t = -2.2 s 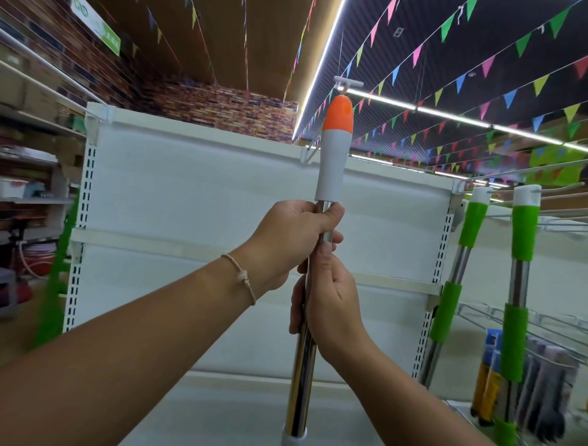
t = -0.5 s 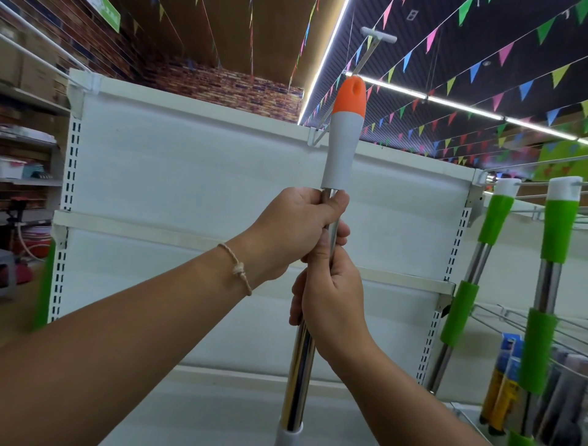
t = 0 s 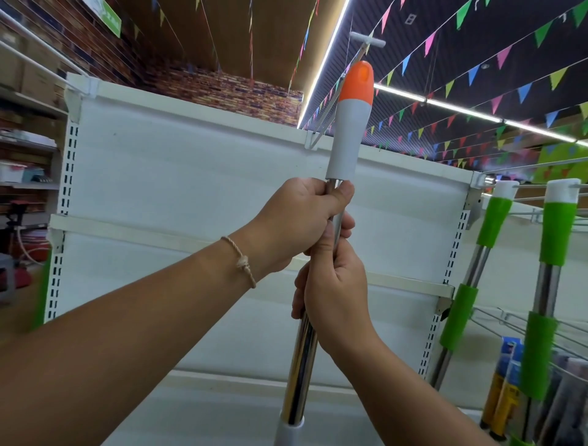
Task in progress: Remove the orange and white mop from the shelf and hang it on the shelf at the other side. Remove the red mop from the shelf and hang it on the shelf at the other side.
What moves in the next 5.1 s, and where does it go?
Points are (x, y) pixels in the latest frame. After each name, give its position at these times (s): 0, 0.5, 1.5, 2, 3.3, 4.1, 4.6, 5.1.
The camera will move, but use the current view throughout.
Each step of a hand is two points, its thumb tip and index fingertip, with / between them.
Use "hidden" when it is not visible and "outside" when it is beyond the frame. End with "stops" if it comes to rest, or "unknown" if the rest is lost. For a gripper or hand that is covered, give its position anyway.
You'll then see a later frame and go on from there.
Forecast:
orange and white mop: (302, 360) (298, 357) (288, 359) (287, 350) (284, 328) (280, 347) hidden hidden
left hand: (349, 183)/(351, 208) (340, 188)/(342, 208) (320, 201)/(323, 223) (313, 201)/(315, 222) (309, 201)/(310, 218) (359, 280)/(360, 287) (573, 347)/(569, 358) outside
right hand: (326, 226)/(299, 249) (316, 226)/(296, 254) (293, 251)/(288, 261) (291, 246)/(283, 247) (288, 240)/(288, 237) (349, 287)/(343, 310) outside/(580, 404) outside

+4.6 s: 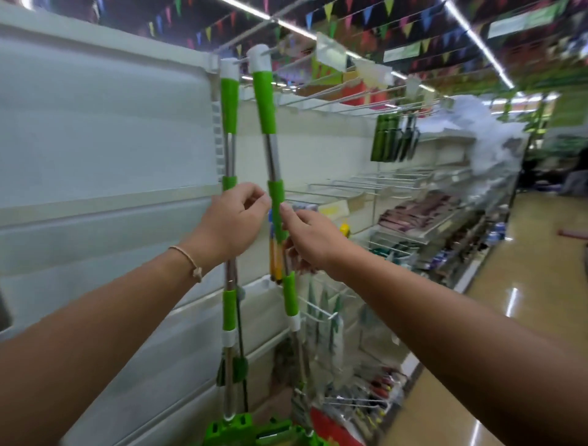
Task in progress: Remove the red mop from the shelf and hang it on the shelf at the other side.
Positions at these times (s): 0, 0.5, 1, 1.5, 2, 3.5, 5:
left hand: (269, 196)/(270, 206) (455, 200)/(456, 210) (548, 210)/(543, 221) (549, 214)/(545, 224) (547, 198)/(545, 205) outside outside
right hand: (281, 201)/(286, 236) (468, 197)/(454, 226) (572, 207)/(558, 237) (564, 207)/(558, 228) (582, 194)/(579, 206) outside outside

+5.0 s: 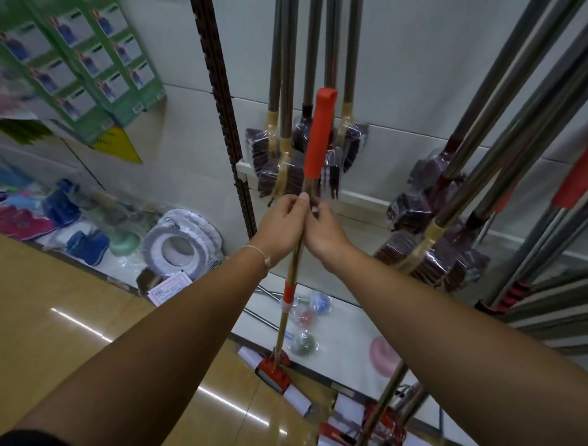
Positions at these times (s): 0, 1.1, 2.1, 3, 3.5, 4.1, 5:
red mop: (291, 276) (271, 368) (202, 351) outside hidden hidden hidden
left hand: (305, 191)/(311, 201) (285, 304)/(292, 301) (146, 251)/(170, 266) unknown
right hand: (297, 195)/(298, 199) (269, 312)/(265, 311) (143, 266)/(140, 274) unknown

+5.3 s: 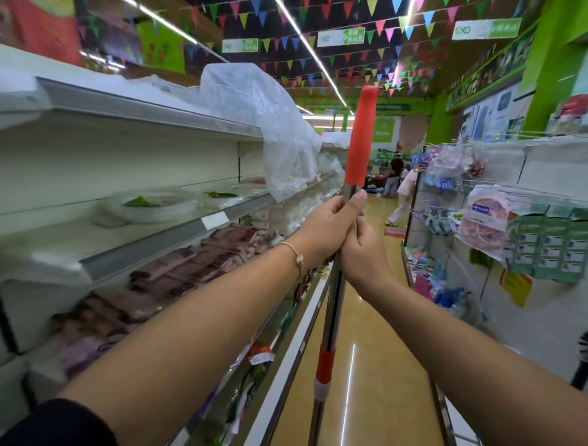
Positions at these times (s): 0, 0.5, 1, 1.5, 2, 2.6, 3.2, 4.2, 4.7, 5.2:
red mop: (331, 326) (312, 419) outside hidden hidden hidden hidden hidden hidden hidden
left hand: (366, 191)/(364, 215) (339, 198)/(344, 230) (172, 279)/(239, 339) unknown
right hand: (344, 211)/(329, 219) (315, 229)/(293, 246) (132, 347)/(96, 388) unknown

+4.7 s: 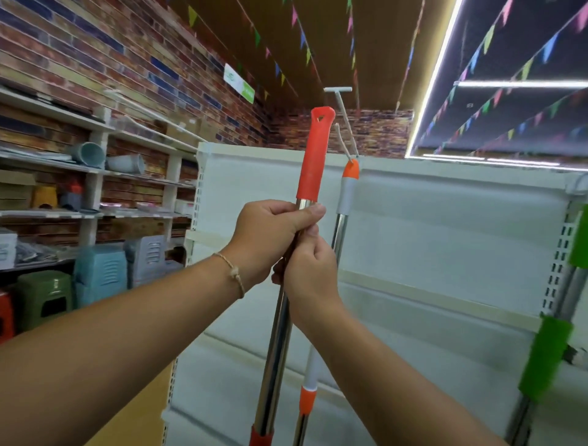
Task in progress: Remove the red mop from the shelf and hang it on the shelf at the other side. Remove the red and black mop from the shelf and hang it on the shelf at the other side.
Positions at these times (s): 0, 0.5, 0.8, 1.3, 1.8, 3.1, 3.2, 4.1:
red mop: (276, 359) (287, 332) (300, 334) (315, 335) (320, 336) (320, 346) (318, 348) (311, 363)
left hand: (324, 206)/(314, 228) (340, 201)/(329, 219) (350, 209)/(339, 225) (352, 213)/(343, 233) (353, 215)/(346, 234) (352, 222)/(349, 236) (351, 222)/(348, 237) (393, 286)/(384, 299)
right hand: (307, 221)/(278, 238) (327, 219)/(297, 233) (339, 226)/(310, 242) (343, 232)/(322, 244) (343, 233)/(325, 243) (341, 240)/(327, 250) (340, 241)/(326, 251) (400, 285)/(396, 304)

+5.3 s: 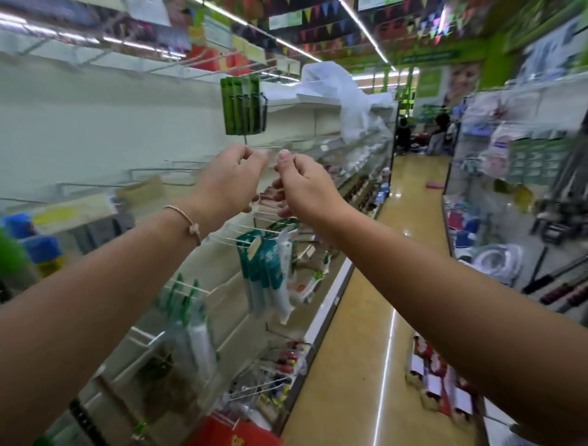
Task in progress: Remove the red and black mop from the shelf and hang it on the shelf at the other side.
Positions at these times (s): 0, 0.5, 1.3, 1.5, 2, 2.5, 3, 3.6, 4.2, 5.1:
left hand: (263, 146)/(266, 164) (372, 156)/(371, 171) (400, 148)/(399, 160) (398, 144)/(399, 153) (406, 150)/(408, 158) (428, 148)/(428, 155) (468, 154)/(466, 162) (517, 154)/(515, 163) (548, 171)/(547, 179) (555, 233)/(553, 238)
right hand: (280, 150)/(273, 174) (387, 156)/(380, 177) (414, 149)/(409, 160) (412, 147)/(408, 158) (413, 151)/(409, 159) (434, 150)/(430, 159) (473, 153)/(468, 160) (522, 154)/(519, 161) (554, 171)/(552, 180) (561, 237)/(552, 240)

